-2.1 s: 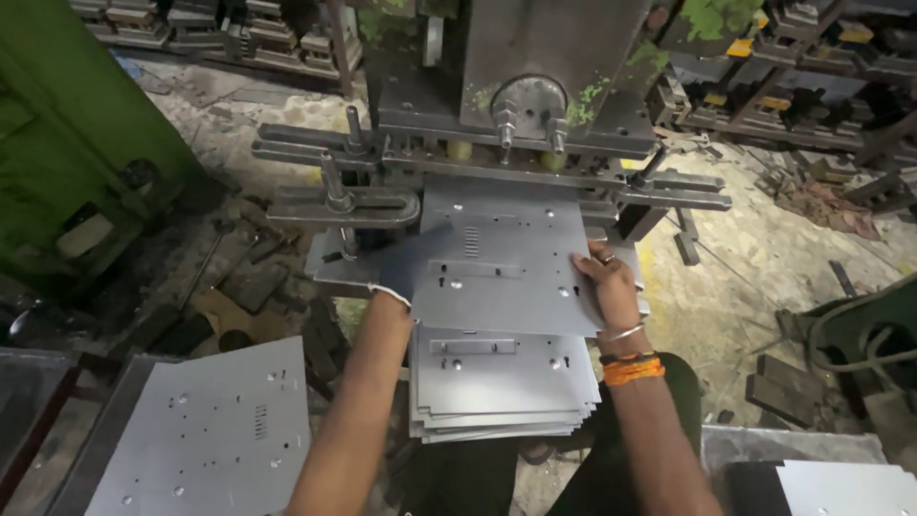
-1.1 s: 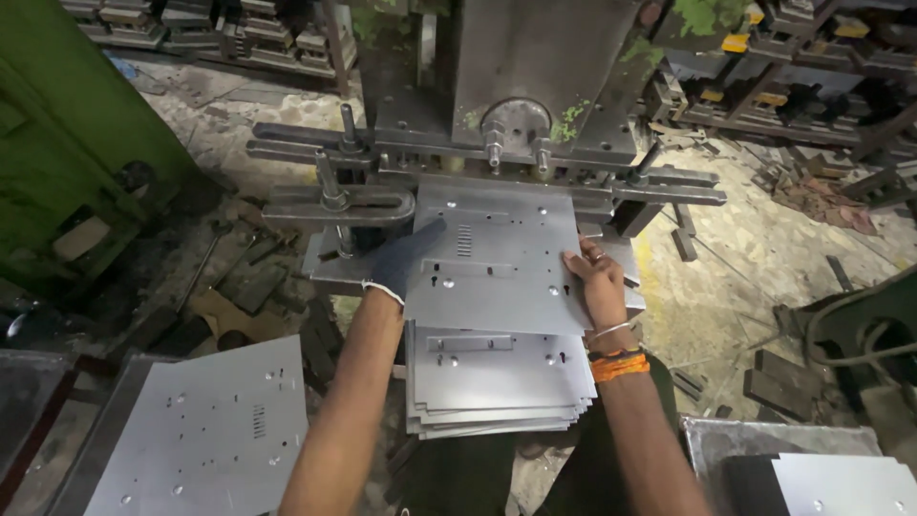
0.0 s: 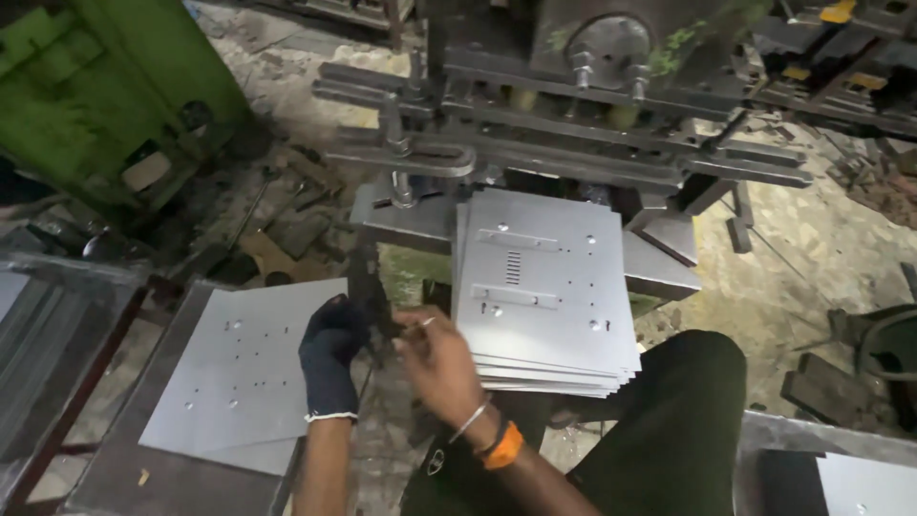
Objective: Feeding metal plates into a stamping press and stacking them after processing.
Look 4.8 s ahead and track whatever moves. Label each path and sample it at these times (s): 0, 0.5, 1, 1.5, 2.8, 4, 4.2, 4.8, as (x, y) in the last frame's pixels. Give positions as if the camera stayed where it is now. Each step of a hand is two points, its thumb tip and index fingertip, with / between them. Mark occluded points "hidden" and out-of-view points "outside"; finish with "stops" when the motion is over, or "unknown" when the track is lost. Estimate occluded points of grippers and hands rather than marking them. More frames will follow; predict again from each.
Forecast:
perforated metal plate: (251, 367) (259, 368) (252, 360) (341, 327) (559, 224) (545, 297) (530, 304) (535, 308)
left hand: (343, 338)/(341, 301) (278, 367)/(260, 340) (251, 389)/(236, 353) (211, 388)/(214, 335) (481, 245)/(501, 218) (464, 283)/(512, 268) (433, 275)/(486, 264) (494, 305)/(505, 290)
right hand: (401, 346)/(398, 317) (364, 395)/(364, 366) (330, 383)/(331, 367) (411, 371)/(415, 337) (624, 235)/(621, 251) (568, 262)/(566, 204) (534, 302)/(519, 231) (633, 361)/(622, 392)

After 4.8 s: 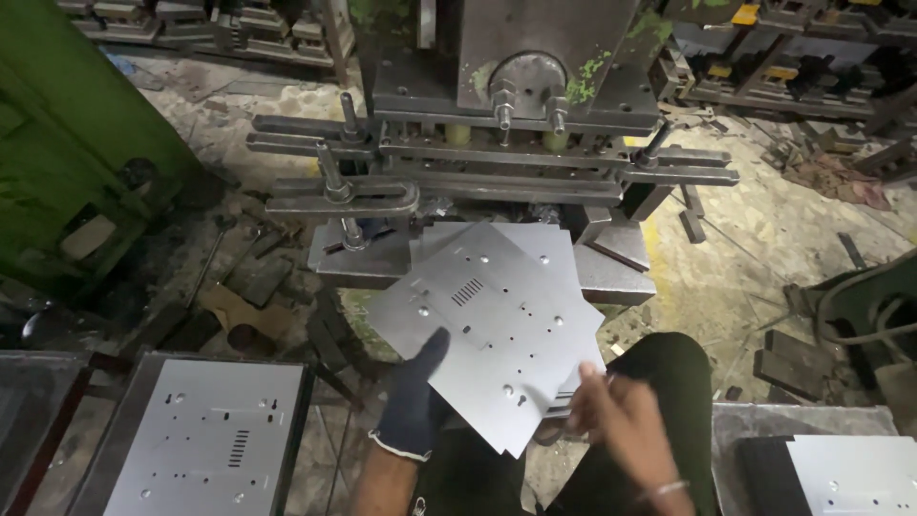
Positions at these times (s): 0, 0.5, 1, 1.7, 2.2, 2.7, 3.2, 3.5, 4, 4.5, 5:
perforated metal plate: (487, 330) (527, 272) (509, 237) (501, 240) (499, 244) (489, 319) stops
perforated metal plate: (203, 444) (203, 444) (203, 444) (203, 444) (203, 444) (203, 444) (203, 444) (203, 444) (180, 457) (190, 451) (179, 451)
left hand: (439, 336)/(453, 318) (371, 303)/(458, 282) (436, 258)/(448, 260) (425, 255)/(435, 260) (426, 257)/(432, 257) (395, 309)/(377, 294) (330, 349)/(327, 341) (222, 406)/(219, 392) (186, 436)/(188, 425) (138, 472)/(93, 491) (160, 460)/(82, 484)
right hand: (585, 371)/(580, 403) (609, 291)/(596, 274) (585, 238)/(576, 234) (575, 239)/(567, 233) (575, 240)/(568, 233) (591, 286)/(602, 269) (371, 365)/(367, 353) (303, 430)/(310, 429) (306, 443)/(309, 434) (299, 461)/(303, 457) (289, 469)/(299, 459)

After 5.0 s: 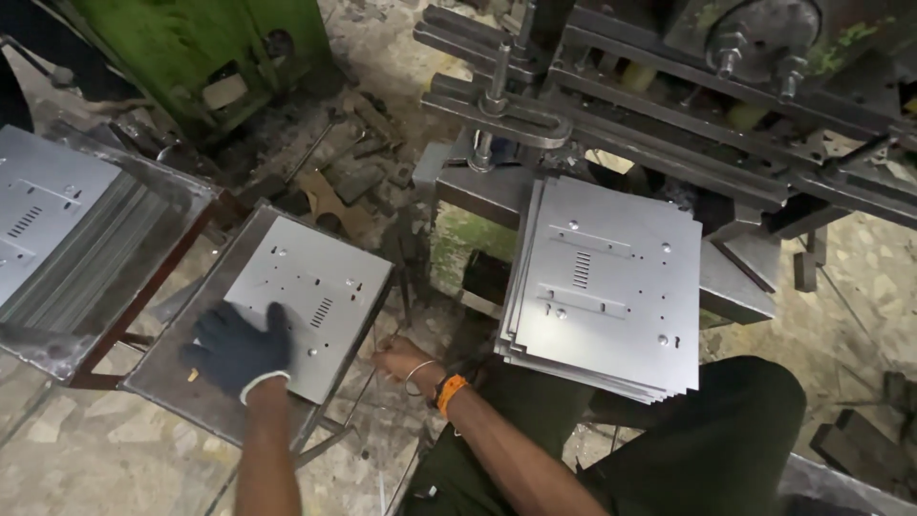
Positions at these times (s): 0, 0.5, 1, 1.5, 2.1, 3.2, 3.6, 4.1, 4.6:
perforated metal plate: (294, 304) (304, 305) (298, 310) (300, 320) (307, 306) (330, 280) stops
left hand: (277, 306)/(214, 302) (270, 295)/(232, 316) (247, 302)/(218, 317) (256, 311)/(229, 327) (263, 329)/(233, 333) (279, 306)/(263, 321) (270, 309)/(237, 320) (286, 296)/(267, 331) (271, 305)/(263, 321)
right hand: (369, 356)/(376, 351) (374, 354)/(373, 354) (369, 363)/(370, 370) (336, 383)/(340, 376) (354, 353)/(364, 335) (393, 312)/(396, 313) (405, 297)/(436, 291) (363, 315)/(375, 294) (381, 322)/(384, 296)

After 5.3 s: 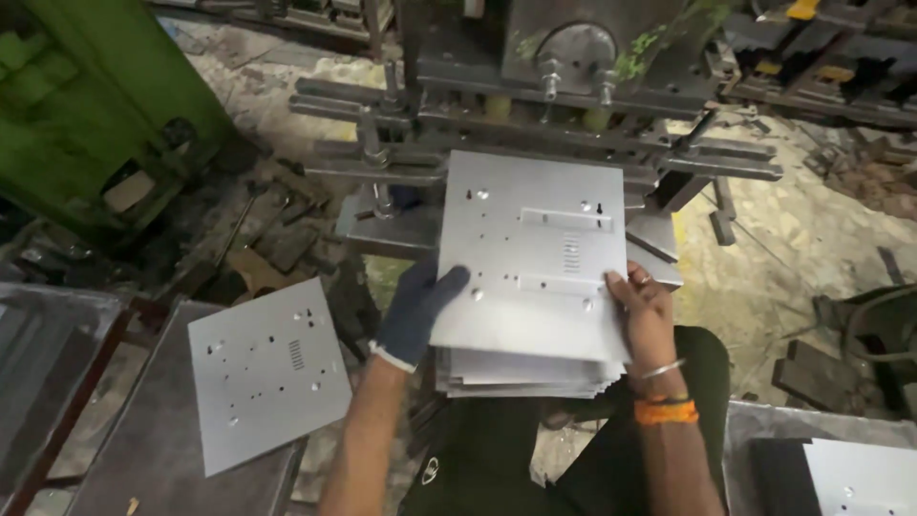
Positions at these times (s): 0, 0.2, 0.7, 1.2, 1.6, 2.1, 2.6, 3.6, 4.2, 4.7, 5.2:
perforated metal plate: (533, 255) (542, 224) (542, 218) (543, 216) (541, 223) (564, 308) (567, 245) (537, 224) (539, 245) (531, 278) (531, 278)
left hand: (463, 275)/(467, 256) (476, 227)/(482, 220) (471, 211)/(473, 214) (470, 206)/(471, 206) (476, 217)/(484, 215) (513, 293)/(522, 272) (508, 261)/(516, 245) (466, 211)/(471, 210) (460, 234)/(452, 232) (228, 381)/(177, 401) (202, 399)/(203, 440)
right hand: (610, 276)/(608, 265) (619, 239)/(615, 243) (616, 228)/(608, 224) (619, 225)/(612, 218) (592, 244)/(625, 228) (528, 282)/(531, 210) (650, 251)/(636, 245) (602, 228)/(601, 231) (602, 254)/(620, 227) (335, 383)/(347, 373) (310, 403)/(308, 385)

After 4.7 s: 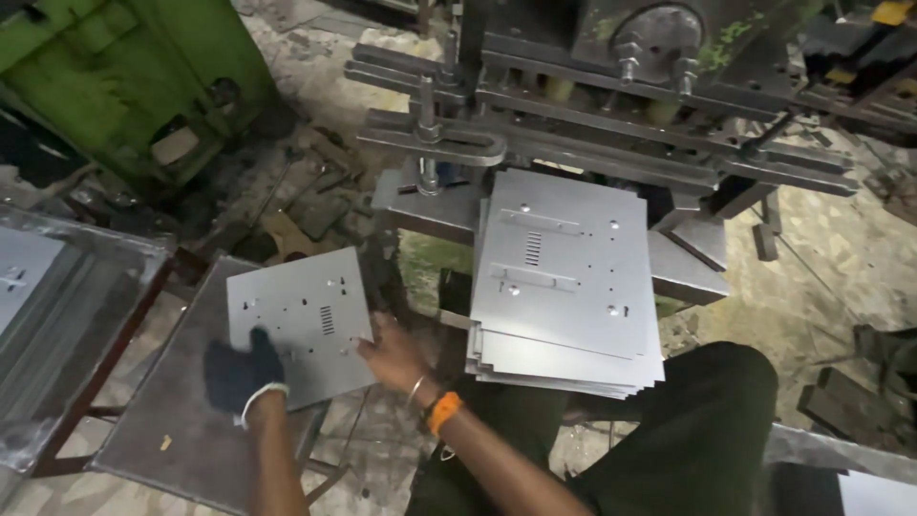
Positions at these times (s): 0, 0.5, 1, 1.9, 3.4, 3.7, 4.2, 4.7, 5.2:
perforated metal plate: (301, 330) (299, 328) (287, 307) (592, 223) (588, 206) (579, 278) (611, 249) (593, 210) (590, 211)
left hand: (260, 330)/(211, 344) (235, 345)/(232, 384) (249, 351)/(240, 354) (528, 210)/(531, 207) (508, 189)/(522, 194) (503, 213)/(531, 206) (557, 239)/(567, 221) (531, 175)/(528, 163) (494, 150)/(505, 153)
right hand: (362, 343)/(373, 335) (335, 360)/(333, 343) (338, 346)/(344, 323) (667, 232)/(662, 242) (636, 210)/(654, 192) (600, 257)/(595, 191) (669, 235)/(696, 210) (669, 206)/(662, 198) (663, 203)/(654, 199)

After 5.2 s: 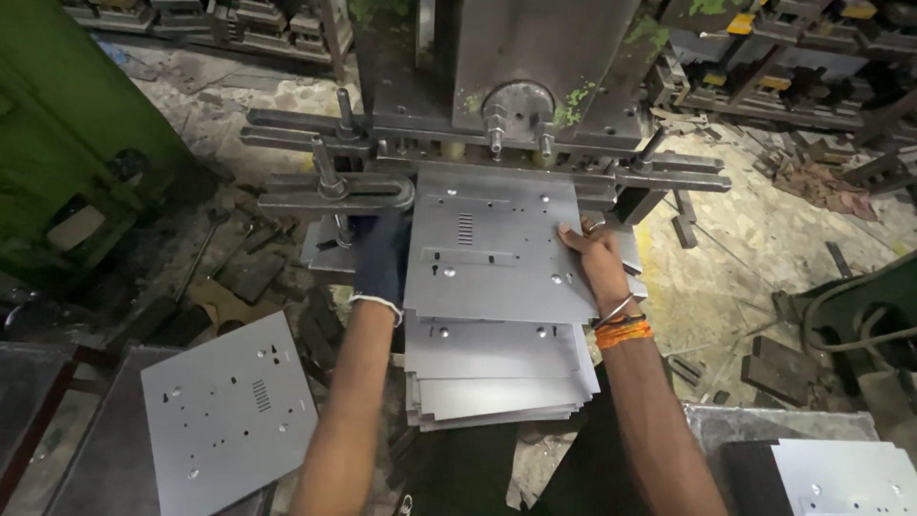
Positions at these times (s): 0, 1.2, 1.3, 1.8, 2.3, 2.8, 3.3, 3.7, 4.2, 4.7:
perforated metal plate: (499, 244) (494, 308) stops
perforated metal plate: (229, 413) (215, 410) (208, 408) (196, 408) (277, 384) (435, 328) (501, 251) (494, 245) (489, 240) (493, 233)
left hand: (395, 199)/(409, 200) (180, 430)/(149, 473) (175, 425)/(145, 470) (176, 428)/(153, 477) (216, 425)/(226, 429) (353, 341)/(363, 318) (437, 240)/(443, 240) (423, 231)/(428, 234) (421, 228)/(426, 234) (421, 218)/(436, 221)
right hand: (562, 227)/(557, 224) (263, 441)/(260, 418) (252, 445)/(253, 422) (243, 447)/(254, 426) (366, 450)/(353, 402) (521, 359)/(522, 323) (571, 250)/(568, 245) (562, 244)/(580, 258) (560, 240)/(565, 248) (540, 233)/(556, 219)

